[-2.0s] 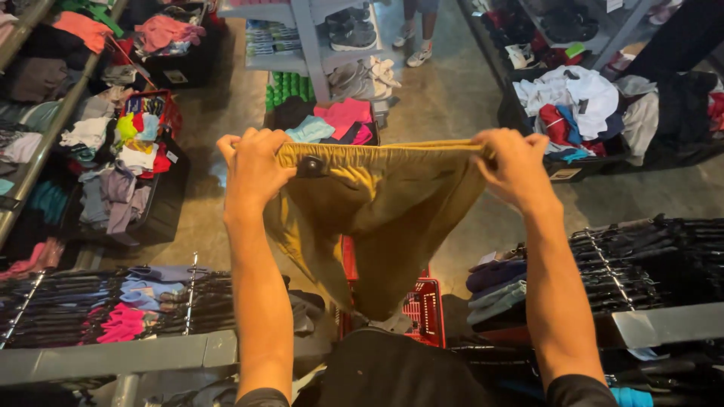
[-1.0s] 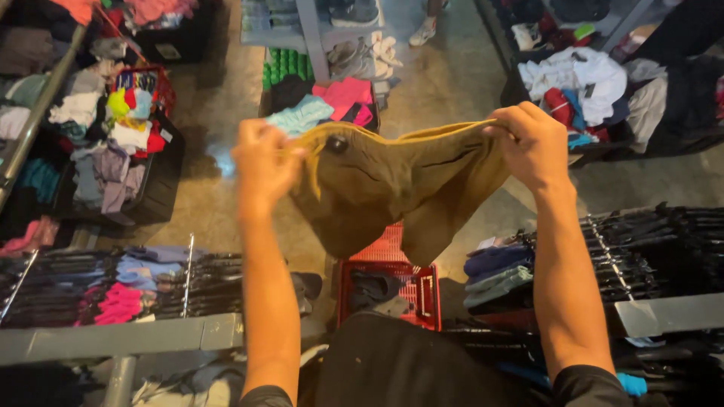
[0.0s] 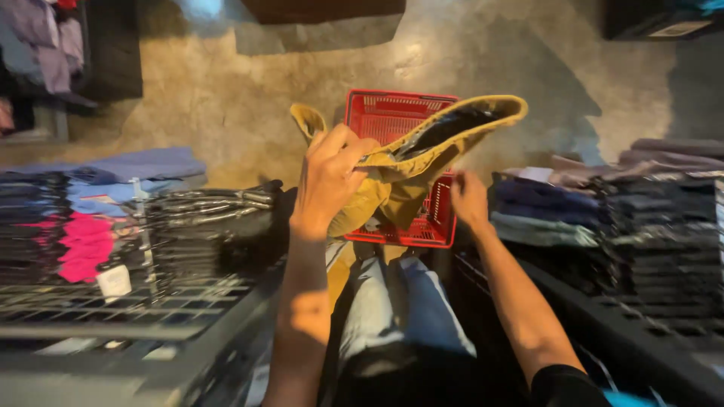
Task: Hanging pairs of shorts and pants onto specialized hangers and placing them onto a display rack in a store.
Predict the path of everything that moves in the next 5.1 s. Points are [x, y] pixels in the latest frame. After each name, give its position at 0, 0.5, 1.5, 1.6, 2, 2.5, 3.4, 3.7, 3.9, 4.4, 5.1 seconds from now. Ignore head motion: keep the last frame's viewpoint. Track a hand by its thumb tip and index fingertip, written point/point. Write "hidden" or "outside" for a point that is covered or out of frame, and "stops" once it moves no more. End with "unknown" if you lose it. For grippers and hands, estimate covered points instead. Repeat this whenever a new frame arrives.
mustard yellow shorts: [402, 164] [390, 135] [385, 170] [390, 191] [424, 257] [433, 258] [463, 331] [390, 348] [307, 345] outside [312, 297]
black clip hanger: hidden hidden [479, 189] [472, 155] [500, 102] [397, 117] [516, 199] [536, 189] [541, 191] [457, 303] [392, 153]
left hand: [365, 165]/[375, 145] [330, 135]/[329, 120] [326, 172]/[302, 138] [312, 166]/[310, 139] [382, 220]/[400, 206] [419, 223]/[431, 192] [347, 170]/[365, 117] [244, 155]/[278, 116] [261, 165]/[274, 157] [454, 346]/[415, 266] [5, 91]/[130, 147]
right hand: [455, 181]/[456, 175] [429, 214]/[430, 193] [477, 196]/[486, 190] [494, 190]/[497, 179] [558, 169]/[564, 152] [479, 264]/[481, 199] [592, 296]/[601, 229] [660, 215]/[650, 207] [643, 200]/[659, 165] [403, 298]/[417, 178] [572, 194]/[570, 169]

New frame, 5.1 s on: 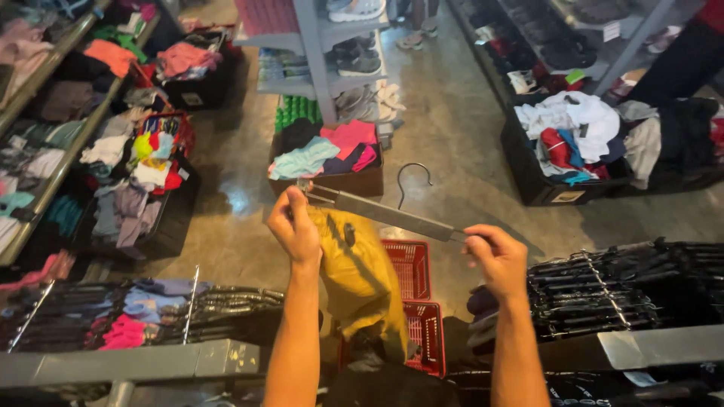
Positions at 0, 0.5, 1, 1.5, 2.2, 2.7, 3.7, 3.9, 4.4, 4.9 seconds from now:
mustard yellow shorts: [360, 277] [392, 307] [394, 307] [408, 301] [394, 295] [388, 286] [403, 297] stops
black clip hanger: [390, 215] [422, 257] [418, 261] [445, 256] [450, 236] [454, 238] [462, 242] [460, 246] [451, 248] [451, 252]
left hand: [292, 187]/[303, 210] [413, 231]/[406, 219] [408, 220]/[401, 205] [408, 236]/[400, 232] [414, 221]/[411, 213] [418, 216]/[413, 209] [427, 226]/[423, 218] [425, 225]/[420, 216] [417, 224]/[414, 217] [415, 230]/[412, 225]
right hand: [471, 239]/[469, 230] [427, 245]/[444, 207] [408, 232]/[399, 210] [411, 222]/[418, 215] [435, 204]/[425, 183] [449, 207]/[438, 201] [454, 215]/[451, 207] [449, 217]/[448, 211] [435, 220]/[439, 213] [431, 226]/[436, 215]

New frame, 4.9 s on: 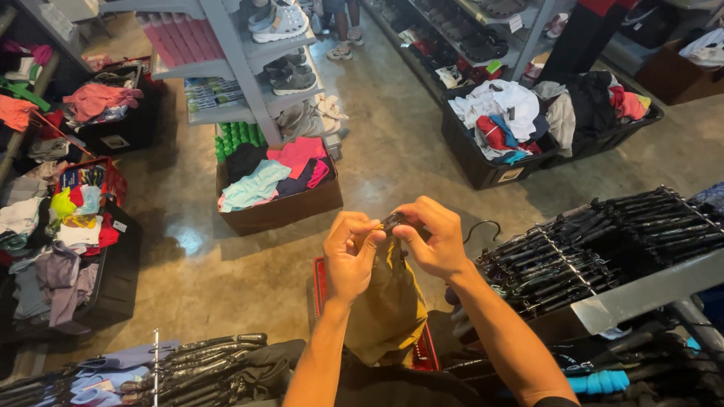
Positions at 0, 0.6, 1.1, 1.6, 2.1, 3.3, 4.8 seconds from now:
mustard yellow shorts: [387, 305] [378, 286] [378, 311] [335, 282] [356, 263] [410, 301] [398, 274]
black clip hanger: [421, 246] [415, 228] [450, 290] [335, 209] [324, 210] [336, 258] [358, 222]
left hand: [382, 233]/[378, 229] [360, 211]/[360, 194] [333, 223]/[343, 202] [214, 205]/[213, 186] [205, 215]/[211, 197] [385, 255]/[391, 205] [403, 210]/[405, 196]
right hand: [397, 226]/[399, 213] [399, 276]/[400, 265] [384, 285]/[368, 244] [407, 254]/[421, 237] [421, 247]/[416, 184] [390, 270]/[398, 229] [430, 214]/[432, 198]

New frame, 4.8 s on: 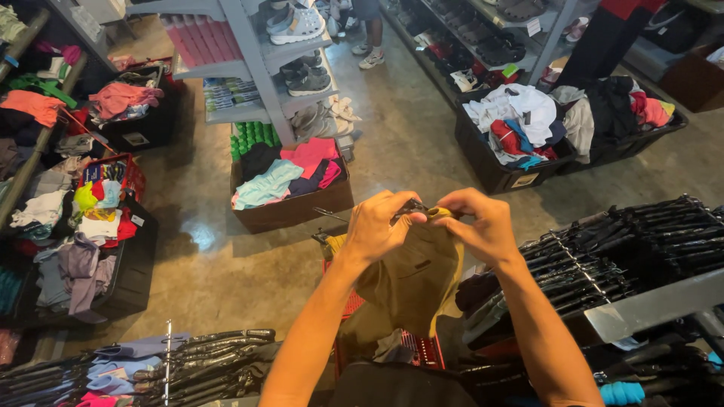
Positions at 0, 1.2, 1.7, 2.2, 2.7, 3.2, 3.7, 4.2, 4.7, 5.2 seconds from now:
mustard yellow shorts: [405, 277] [399, 280] [409, 275] [386, 263] [389, 385] outside outside outside outside outside
black clip hanger: [368, 224] [345, 268] [374, 232] [396, 258] [371, 376] outside outside outside outside outside
left hand: [413, 214]/[416, 199] [413, 287]/[398, 271] [324, 287]/[316, 278] [397, 398]/[358, 367] outside outside outside outside outside outside
right hand: [440, 218]/[443, 202] [411, 208]/[407, 199] [441, 177]/[441, 174] [414, 171]/[402, 176] [323, 256]/[328, 276] [304, 320]/[304, 337] outside outside outside outside

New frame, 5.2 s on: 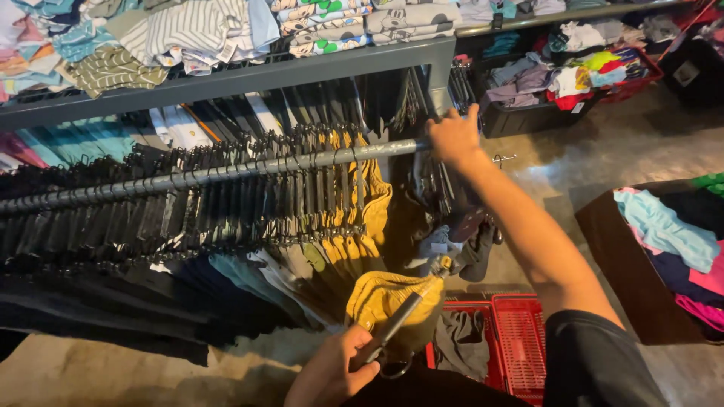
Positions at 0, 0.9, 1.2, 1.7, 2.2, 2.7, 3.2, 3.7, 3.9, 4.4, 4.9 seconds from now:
mustard yellow shorts: [394, 305] [378, 271] [385, 269] [379, 251] [387, 250] [380, 253] [381, 245] [384, 254] [383, 261] [383, 249] [390, 264]
black clip hanger: [390, 326] [371, 269] [379, 250] [390, 236] [380, 194] [359, 170] [363, 170] [363, 179] [361, 189] [371, 180] [388, 190]
bunch of gray and dark shorts on hangers: [441, 203] [427, 200] [427, 200] [426, 202] [425, 201] [426, 202] [427, 202] [433, 200] [437, 204] [428, 162] [428, 162]
left hand: [376, 369]/[373, 354] [377, 297]/[374, 280] [386, 270]/[376, 249] [405, 253]/[391, 242] [391, 203]/[377, 196] [368, 175]/[357, 163] [372, 177]/[360, 167] [390, 218]/[368, 187] [373, 225]/[370, 203] [376, 235]/[372, 207] [407, 228]/[402, 200]
right hand: [435, 145]/[432, 123] [423, 155]/[424, 134] [423, 157]/[423, 138] [421, 156]/[422, 136] [421, 158]/[418, 138] [417, 159]/[418, 137] [419, 162]/[416, 140] [420, 164]/[417, 138] [421, 164]/[419, 138] [396, 208]/[394, 198] [388, 245]/[388, 229]

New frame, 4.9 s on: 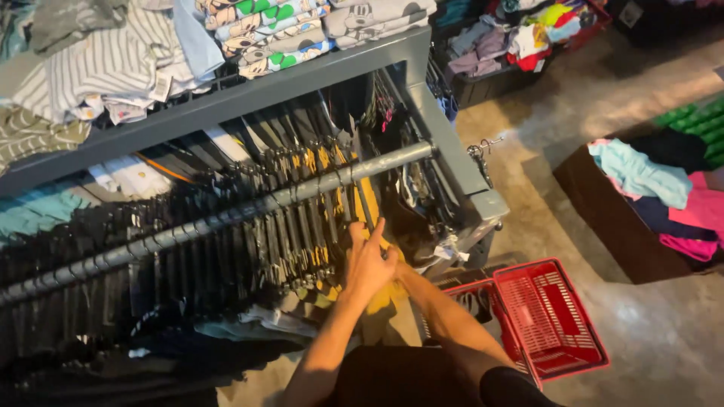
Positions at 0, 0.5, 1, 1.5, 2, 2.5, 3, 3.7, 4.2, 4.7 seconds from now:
mustard yellow shorts: [379, 266] [381, 225] [372, 225] [378, 277] stops
black clip hanger: [365, 207] [383, 209] [368, 218] [343, 221] [343, 221] [343, 221] [343, 221] hidden hidden hidden
bunch of gray and dark shorts on hangers: [424, 203] [424, 203] [424, 203] [424, 203] [356, 202] [349, 211] [354, 205] [353, 222] stops
left hand: [393, 252]/[383, 222] [402, 262]/[395, 227] [395, 268]/[375, 230] [368, 201]/[368, 171] [335, 186]/[334, 159] [347, 178]/[339, 154] [338, 174]/[340, 149] [344, 178]/[344, 153] [344, 173]/[340, 152] [481, 329]/[489, 322]
right hand: [374, 255]/[372, 237] [368, 217]/[366, 202] [357, 212]/[357, 207] [399, 213]/[410, 190] [382, 218]/[387, 184] [374, 215]/[372, 189] [369, 206]/[374, 189] [443, 282]/[449, 272] [505, 328]/[517, 318] [524, 356]/[554, 352]

